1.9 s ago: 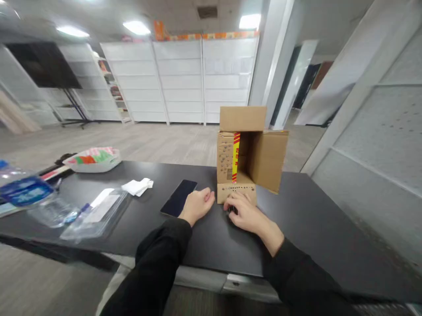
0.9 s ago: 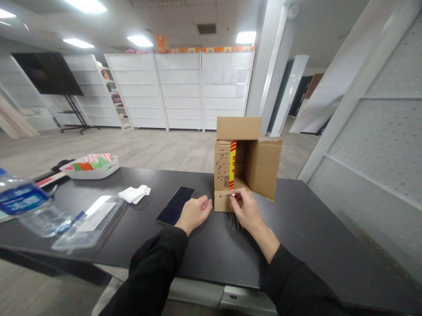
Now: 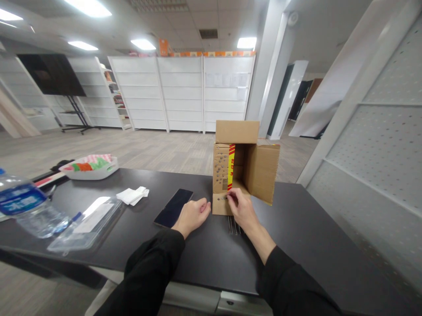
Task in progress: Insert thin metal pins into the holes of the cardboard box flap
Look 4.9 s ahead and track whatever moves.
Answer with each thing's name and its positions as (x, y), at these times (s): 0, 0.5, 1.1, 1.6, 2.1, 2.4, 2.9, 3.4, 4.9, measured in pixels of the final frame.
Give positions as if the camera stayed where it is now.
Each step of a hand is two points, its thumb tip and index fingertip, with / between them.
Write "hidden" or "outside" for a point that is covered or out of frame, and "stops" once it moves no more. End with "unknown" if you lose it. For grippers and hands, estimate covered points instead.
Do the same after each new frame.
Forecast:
left hand: (209, 204)/(201, 213) (208, 203)/(201, 212) (207, 202)/(202, 211) (207, 203)/(201, 212) (208, 203)/(200, 212) (208, 204)/(200, 212) (210, 202)/(203, 211) (214, 190)/(208, 198) (213, 191)/(205, 200)
right hand: (229, 197)/(226, 194) (227, 200)/(224, 199) (233, 221)/(227, 218) (235, 222)/(227, 220) (233, 225)/(226, 224) (232, 225)/(225, 227) (230, 224)/(224, 226) (229, 223)/(224, 226) (236, 195)/(237, 193)

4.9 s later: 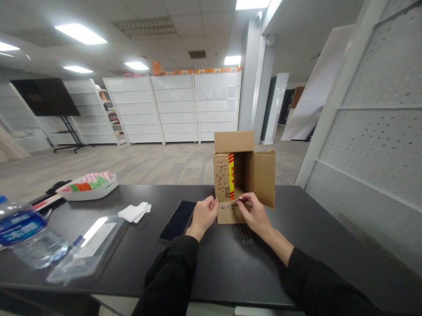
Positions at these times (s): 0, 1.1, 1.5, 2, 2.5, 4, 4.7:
thin metal pin: (235, 203) (230, 204) (230, 204) (230, 205) (229, 205) (226, 207) (226, 207)
right hand: (239, 202)/(240, 200) (236, 205)/(234, 203) (236, 206)/(233, 204) (234, 207)/(231, 206) (234, 208)/(231, 206) (245, 220)/(237, 220) (244, 229)/(235, 231)

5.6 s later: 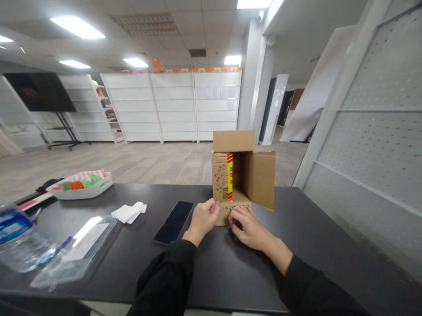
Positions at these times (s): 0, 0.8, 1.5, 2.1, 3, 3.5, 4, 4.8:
thin metal pin: (230, 222) (234, 205) (231, 204) (230, 205) (229, 206) (230, 207) (230, 208) (227, 209)
right hand: (235, 225)/(232, 226) (239, 205)/(238, 201) (235, 206)/(233, 205) (234, 209)/(230, 208) (234, 209)/(230, 208) (235, 209)/(233, 211) (235, 210)/(233, 211) (243, 230)/(237, 232)

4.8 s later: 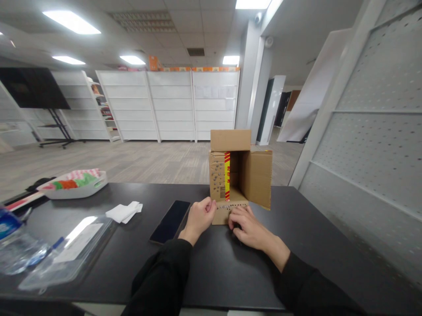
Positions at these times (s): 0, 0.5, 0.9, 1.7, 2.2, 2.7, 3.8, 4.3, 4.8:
right hand: (239, 229)/(233, 231) (238, 228)/(233, 232) (237, 230)/(232, 234) (239, 229)/(233, 233) (237, 231)/(232, 236) (241, 229)/(234, 234) (235, 233)/(232, 238) (235, 212)/(235, 212) (238, 202)/(237, 199)

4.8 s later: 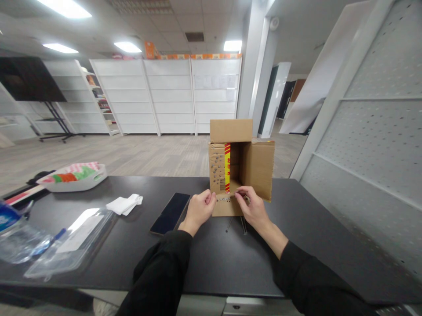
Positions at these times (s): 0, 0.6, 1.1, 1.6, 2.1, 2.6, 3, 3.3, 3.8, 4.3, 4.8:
thin metal pin: (233, 196) (229, 196) (228, 198) (228, 199) (226, 199) (226, 199) (226, 199) (226, 199) (226, 199) hidden hidden
thin metal pin: hidden hidden hidden hidden hidden hidden hidden hidden (228, 208) (232, 199) (233, 196)
right hand: (238, 195)/(237, 192) (234, 197)/(229, 197) (232, 200)/(229, 200) (233, 200)/(229, 199) (235, 204)/(231, 205) (236, 227)/(228, 225) (234, 224)/(231, 228) (234, 223)/(231, 228) (231, 210)/(229, 212) (235, 200)/(231, 199) (236, 198)/(234, 198)

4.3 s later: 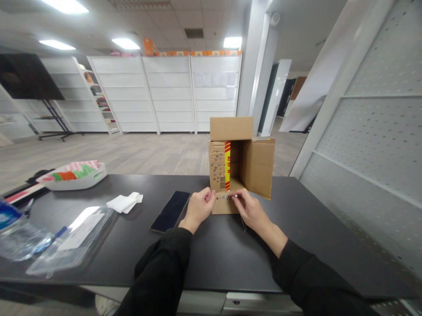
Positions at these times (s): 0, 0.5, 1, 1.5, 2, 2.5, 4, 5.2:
right hand: (235, 198)/(231, 196) (236, 196)/(234, 196) (235, 197)/(233, 196) (235, 196)/(232, 195) (236, 194)/(235, 194) (236, 196)/(233, 196) (234, 197)/(231, 197) (246, 207)/(237, 205)

